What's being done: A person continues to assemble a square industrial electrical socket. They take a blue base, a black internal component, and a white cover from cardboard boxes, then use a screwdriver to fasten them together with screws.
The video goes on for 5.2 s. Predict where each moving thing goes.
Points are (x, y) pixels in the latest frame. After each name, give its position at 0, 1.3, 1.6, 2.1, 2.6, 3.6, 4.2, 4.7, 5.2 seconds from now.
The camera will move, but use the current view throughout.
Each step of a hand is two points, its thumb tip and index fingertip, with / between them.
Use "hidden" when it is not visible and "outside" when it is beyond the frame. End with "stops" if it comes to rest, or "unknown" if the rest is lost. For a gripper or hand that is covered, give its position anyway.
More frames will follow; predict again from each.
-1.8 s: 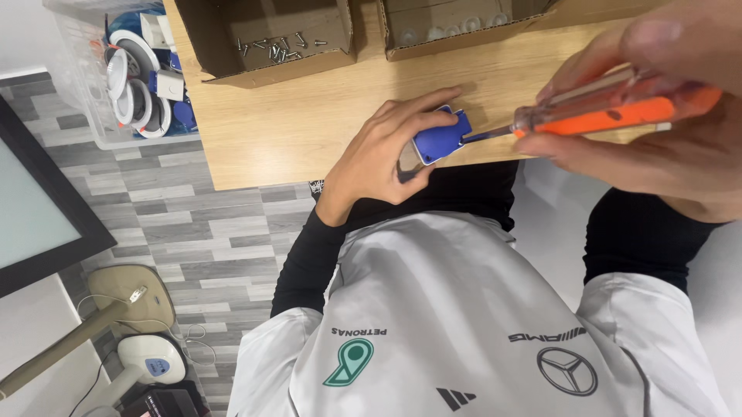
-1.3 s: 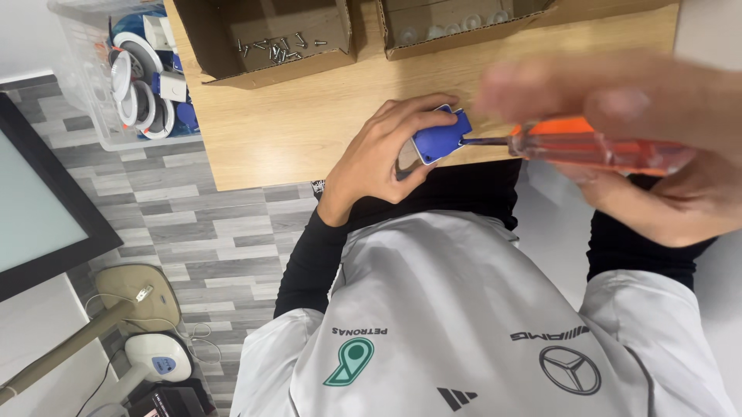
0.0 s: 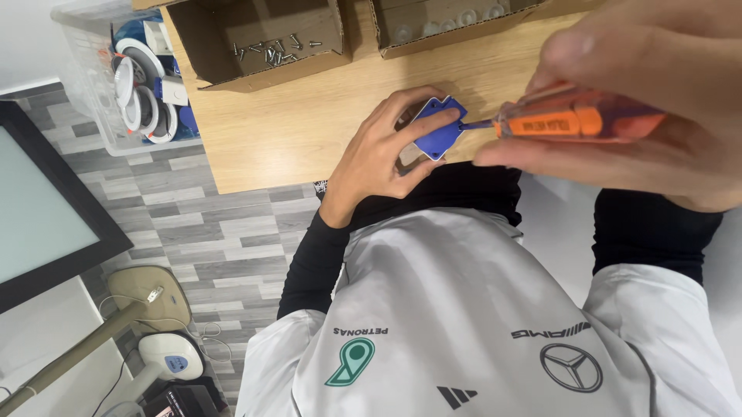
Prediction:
blue and white electrical socket: (437, 130) (439, 129) (440, 129) (440, 130) (440, 130) (442, 126) (440, 127) (444, 121) (450, 122)
orange-handled screwdriver: (562, 122) (563, 150) (552, 155) (561, 162) (547, 157) (547, 110) (545, 127) (504, 64) (478, 25)
left hand: (440, 152)/(454, 114) (446, 152)/(456, 111) (445, 153)/(456, 113) (445, 152)/(457, 112) (449, 153)/(457, 111) (457, 154)/(455, 107) (458, 156)/(452, 106) (453, 150)/(449, 102) (452, 148)/(449, 99)
right hand: (532, 149)/(511, 102) (556, 152)/(516, 121) (511, 171)/(517, 112) (522, 173)/(498, 128) (494, 150)/(506, 124) (498, 152)/(512, 93) (515, 125)/(522, 82) unknown

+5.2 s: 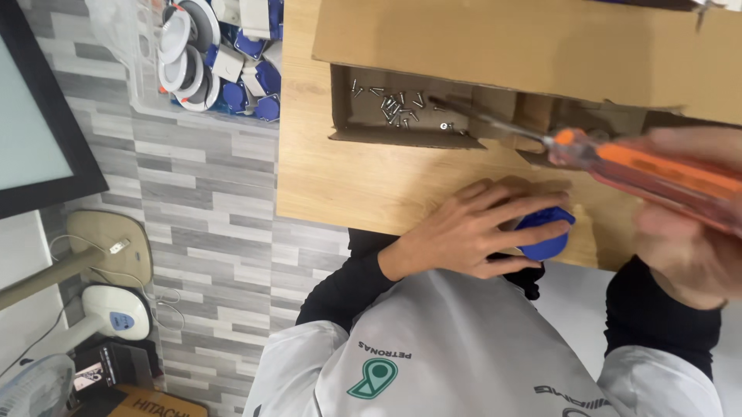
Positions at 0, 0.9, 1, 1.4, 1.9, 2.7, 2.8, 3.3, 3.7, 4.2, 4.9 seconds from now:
blue and white electrical socket: (544, 233) (546, 235) (541, 246) (535, 255) stops
orange-handled screwdriver: (609, 160) (659, 172) (680, 194) (716, 278) (723, 312) outside outside outside outside (741, 341) (735, 316)
small silver screw: hidden (443, 92) (458, 108) (484, 178) (509, 250) (560, 298) (582, 298) (589, 287) (601, 295) (594, 284) (581, 271)
left hand: (543, 262)/(565, 226) (544, 281)/(571, 237) (535, 283)/(547, 234) (480, 252)/(472, 233) (511, 269)/(523, 270) (546, 292)/(580, 278) (529, 281)/(574, 272) (559, 282)/(572, 250) (559, 295)/(572, 249) stops
right hand: (676, 203)/(662, 145) outside/(701, 177) outside outside outside outside outside outside (721, 347)/outside (682, 377)/(663, 326) (713, 323)/(694, 288)

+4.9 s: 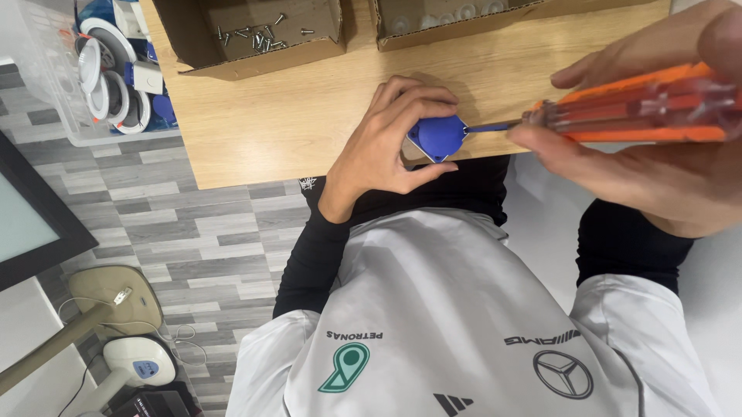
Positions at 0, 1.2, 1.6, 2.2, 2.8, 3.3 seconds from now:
orange-handled screwdriver: (609, 114) (598, 143) (600, 138) (602, 164) (588, 149) (587, 138)
right hand: (591, 129)/(569, 104) (567, 164)/(552, 94) (601, 127)/(554, 118) (634, 150)/(549, 134) (562, 218)/(605, 117) (603, 120)/(538, 117)

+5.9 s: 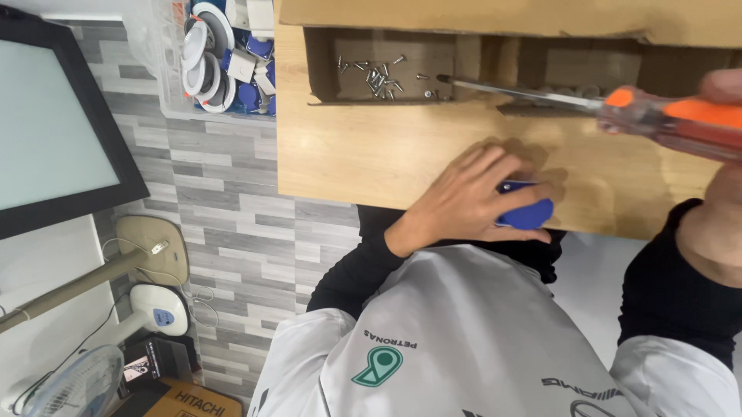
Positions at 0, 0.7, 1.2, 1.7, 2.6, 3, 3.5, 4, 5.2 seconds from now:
blue and white electrical socket: (524, 206) (540, 189) (522, 203) (522, 203) (522, 203) (528, 206) stops
orange-handled screwdriver: (632, 112) (550, 65) (674, 159) (680, 238) (694, 270) (719, 278) (716, 262) (726, 272) (720, 285)
small silver screw: hidden (396, 41) (449, 103) (460, 184) (497, 214) (527, 213) (553, 218) (561, 225) (572, 232)
left hand: (548, 245)/(545, 191) (560, 233)/(553, 168) (448, 196)/(441, 181) (473, 190)/(465, 181) (492, 218)/(499, 219) (547, 255)/(553, 207) (531, 225)/(551, 206) (535, 223)/(550, 207) (543, 223)/(556, 207)
right hand: outside/(716, 87) (557, 92)/(619, 24) outside/(699, 170) outside outside outside outside (656, 275)/(676, 242) (671, 261)/outside

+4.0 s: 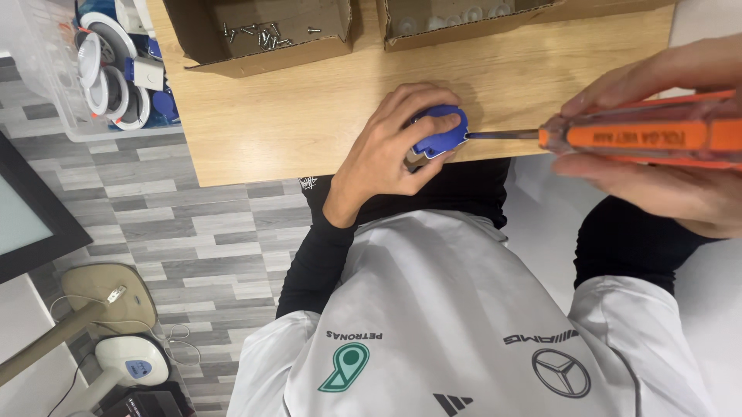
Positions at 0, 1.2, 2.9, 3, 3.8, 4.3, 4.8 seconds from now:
orange-handled screwdriver: (614, 134) (607, 143) (591, 154) (585, 158) (605, 142) (600, 163) (590, 129)
left hand: (449, 145)/(456, 123) (455, 142)/(460, 120) (457, 146)/(461, 121) (457, 147)/(461, 122) (459, 146)/(461, 121) (460, 146)/(463, 121) (467, 143)/(463, 116)
right hand: (558, 159)/(568, 120) (563, 135)/(672, 117) (533, 184)/(655, 142) (509, 191)/(611, 116) (588, 132)/(583, 126) (637, 138)/(551, 144) (550, 155)/(590, 97)

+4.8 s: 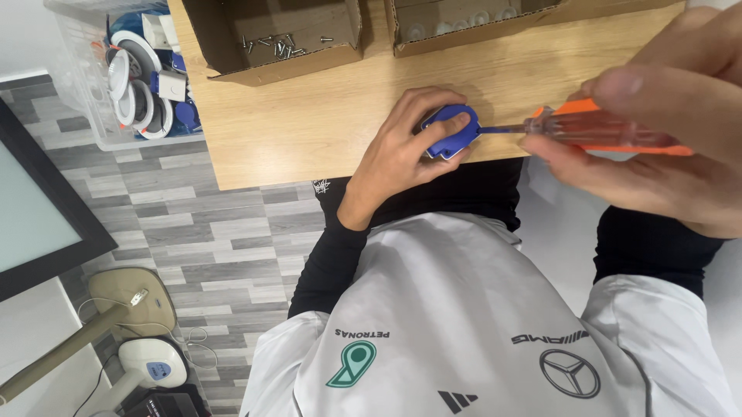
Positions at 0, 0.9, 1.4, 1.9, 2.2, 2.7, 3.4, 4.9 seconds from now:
blue and white electrical socket: (449, 132) (446, 128) (454, 128) (445, 121) (434, 114) (438, 131) (431, 164) (454, 149)
orange-handled screwdriver: (589, 127) (598, 114) (620, 142) (475, 58) (452, 44) (486, 36) (565, 161) (639, 158)
small silver screw: hidden hidden hidden hidden hidden (321, 35) (354, 134) (468, 193)
left hand: (472, 144)/(467, 119) (473, 142)/(461, 114) (454, 160)/(465, 117) (441, 129)/(460, 107) (439, 116)/(447, 94) (461, 184)/(445, 117) (351, 162)/(341, 129) (464, 173)/(479, 140)
right hand: (551, 154)/(588, 96) (556, 125)/(566, 109) (517, 146)/(530, 140) (514, 67)/(512, 28) (471, 56)/(482, 8) (536, 55)/(527, 31) (650, 214)/(658, 129) (672, 168)/(634, 150)

